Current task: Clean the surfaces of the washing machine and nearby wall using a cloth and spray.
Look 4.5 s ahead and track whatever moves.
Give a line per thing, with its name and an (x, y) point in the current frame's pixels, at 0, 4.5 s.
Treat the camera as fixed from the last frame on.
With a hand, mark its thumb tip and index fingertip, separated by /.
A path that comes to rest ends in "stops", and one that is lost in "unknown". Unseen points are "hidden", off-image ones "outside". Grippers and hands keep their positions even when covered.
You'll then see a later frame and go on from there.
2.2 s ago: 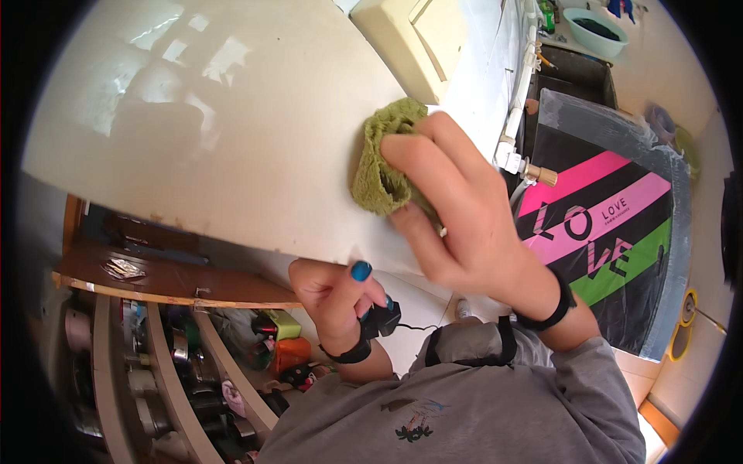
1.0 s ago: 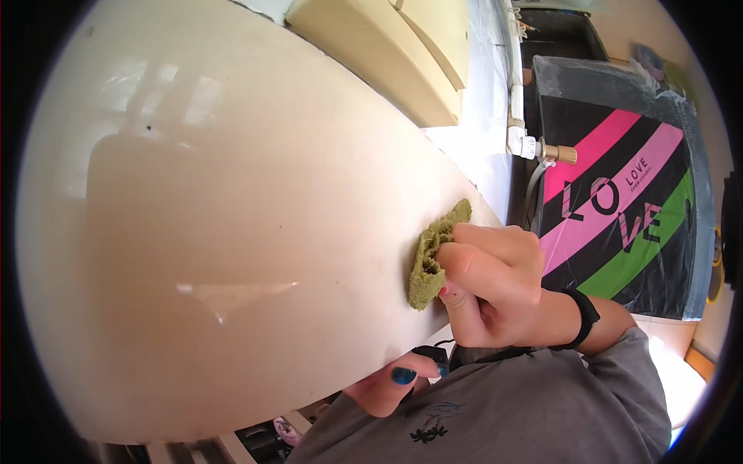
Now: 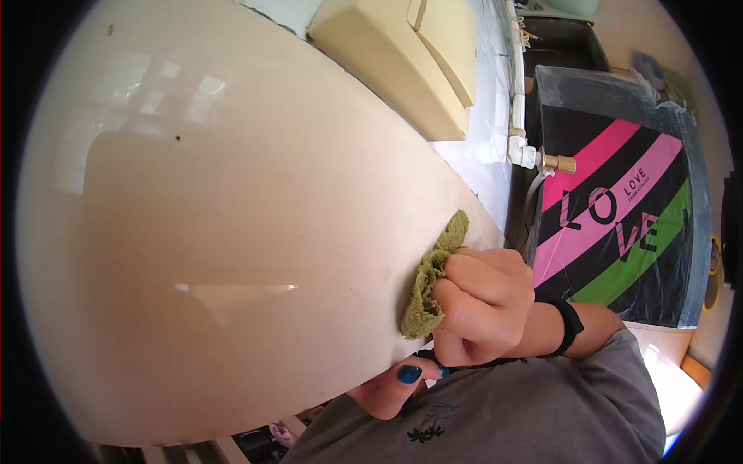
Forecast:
olive green cloth: (430, 278) (464, 241)
left hand: (397, 360)/(427, 375) outside
right hand: (428, 307)/(430, 291) (444, 288)/(437, 215)

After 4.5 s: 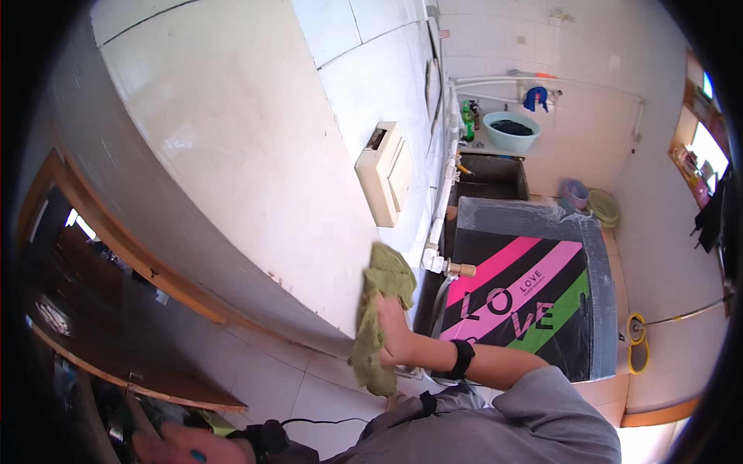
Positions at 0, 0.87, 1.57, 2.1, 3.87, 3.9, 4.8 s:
olive green cloth: (378, 304) hidden outside (213, 443) (119, 309) (117, 307) (112, 306)
right hand: (361, 339)/(362, 283) (370, 437)/(363, 433) (241, 460)/(238, 459) (220, 382)/(224, 384) (176, 314)/(176, 315) (175, 314)/(175, 314) (148, 279)/(149, 280)

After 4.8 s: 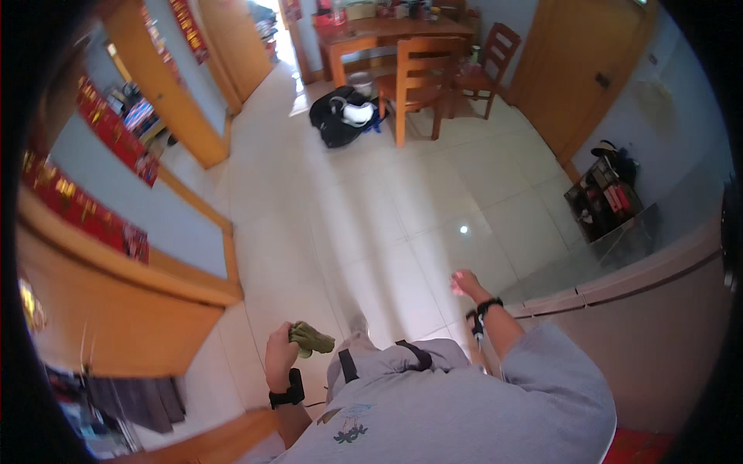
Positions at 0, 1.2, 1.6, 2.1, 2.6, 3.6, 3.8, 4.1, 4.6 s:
olive green cloth: (310, 339) (440, 90) (463, 67) (456, 48) (438, 46) (473, 59) (481, 66) (490, 81) (488, 107)
green spray bottle: (472, 58) (472, 58) (472, 58) (472, 58) (472, 58) (474, 74) (471, 65) hidden hidden
left hand: (291, 342)/(294, 328) (429, 83)/(444, 82) (457, 61)/(465, 63) (456, 49)/(455, 46) (437, 44)/(432, 44) (483, 60)/(471, 59) (487, 68)/(476, 67) (496, 82)/(487, 82) (490, 103)/(483, 108)
right hand: (451, 279)/(451, 286) (470, 255)/(471, 257) (470, 255)/(467, 256) (516, 91)/(517, 94) (476, 59)/(476, 60) (476, 66)/(478, 66) (469, 67)/(470, 67) (445, 75)/(445, 74) (435, 100)/(431, 98)

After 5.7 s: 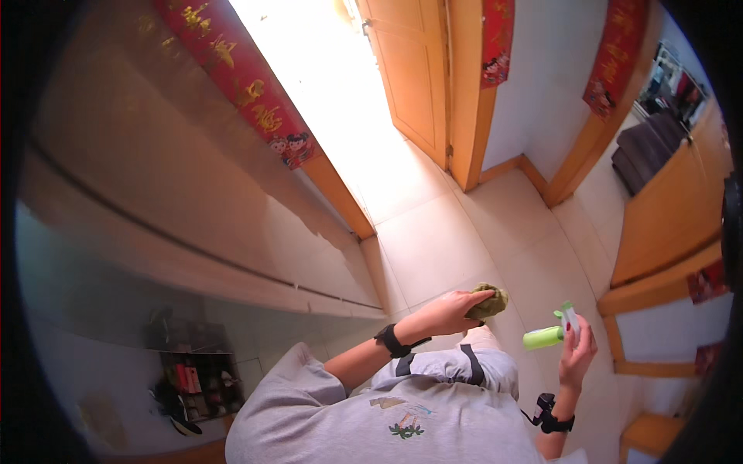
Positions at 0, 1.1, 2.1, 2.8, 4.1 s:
olive green cloth: (488, 302) (385, 69) (316, 30) (317, 26) (276, 31)
green spray bottle: (548, 334) (390, 68) (320, 32) (310, 19) (275, 24)
left hand: (475, 326)/(489, 292) (389, 84)/(387, 71) (319, 33)/(321, 31) (308, 28)/(309, 28) (287, 26)/(277, 31)
right hand: (573, 329)/(577, 317) (390, 45)/(392, 45) (343, 35)/(345, 34) (306, 15)/(307, 13) (271, 17)/(267, 19)

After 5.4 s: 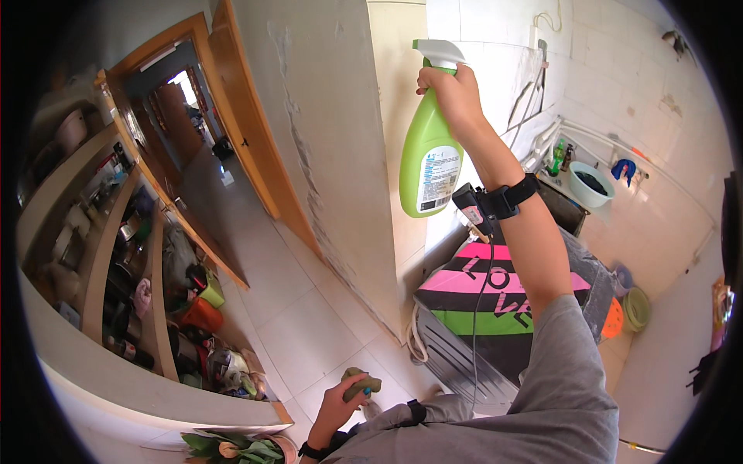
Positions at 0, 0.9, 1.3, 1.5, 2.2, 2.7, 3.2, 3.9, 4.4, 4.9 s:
olive green cloth: (361, 384) (367, 385) (374, 381) (380, 381) (366, 374) (373, 326) (443, 254) (440, 279) stops
green spray bottle: (432, 142) (440, 220) (511, 269) (547, 302) (567, 324) stops
left hand: (365, 395)/(366, 377) (371, 395)/(373, 380) (374, 388)/(378, 375) (377, 384)/(380, 370) (365, 374)/(367, 369) (364, 334)/(376, 309) (347, 225)/(352, 228) (348, 218)/(352, 219) (340, 206)/(344, 209) (343, 206)/(346, 208)
right hand: (423, 79)/(421, 83) (437, 177)/(436, 172) (508, 241)/(516, 220) (552, 273)/(565, 263) (587, 344)/(608, 342) (374, 337)/(377, 308) (449, 253)/(454, 244) (456, 273)/(459, 265) (460, 271)/(465, 265) (464, 265)/(471, 257)

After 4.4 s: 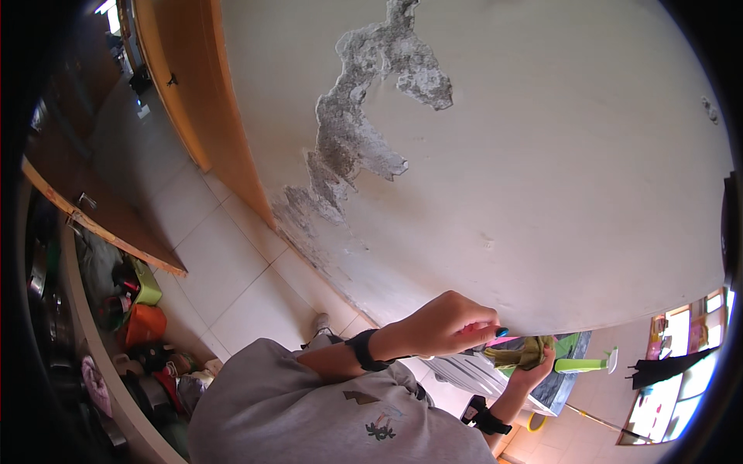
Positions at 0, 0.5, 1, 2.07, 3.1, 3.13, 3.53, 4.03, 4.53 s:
olive green cloth: (520, 353) (516, 346) (540, 324) (629, 264) (618, 299) (612, 304) (613, 290) (601, 288) (591, 286)
left hand: (494, 338)/(490, 333) (491, 330)/(485, 325) (505, 319)/(499, 317) (487, 298)/(494, 266) (503, 301)/(508, 264) (504, 302)/(510, 266) (527, 295)/(522, 295) (546, 301)/(522, 299) (544, 290)/(515, 293)
right hand: (547, 349)/(547, 339) (545, 339)/(546, 326) (549, 328)/(552, 308) (616, 288)/(627, 281) (610, 304)/(627, 292) (605, 310)/(621, 297) (602, 307)/(622, 292) (619, 298)/(626, 289) (595, 288)/(599, 281)

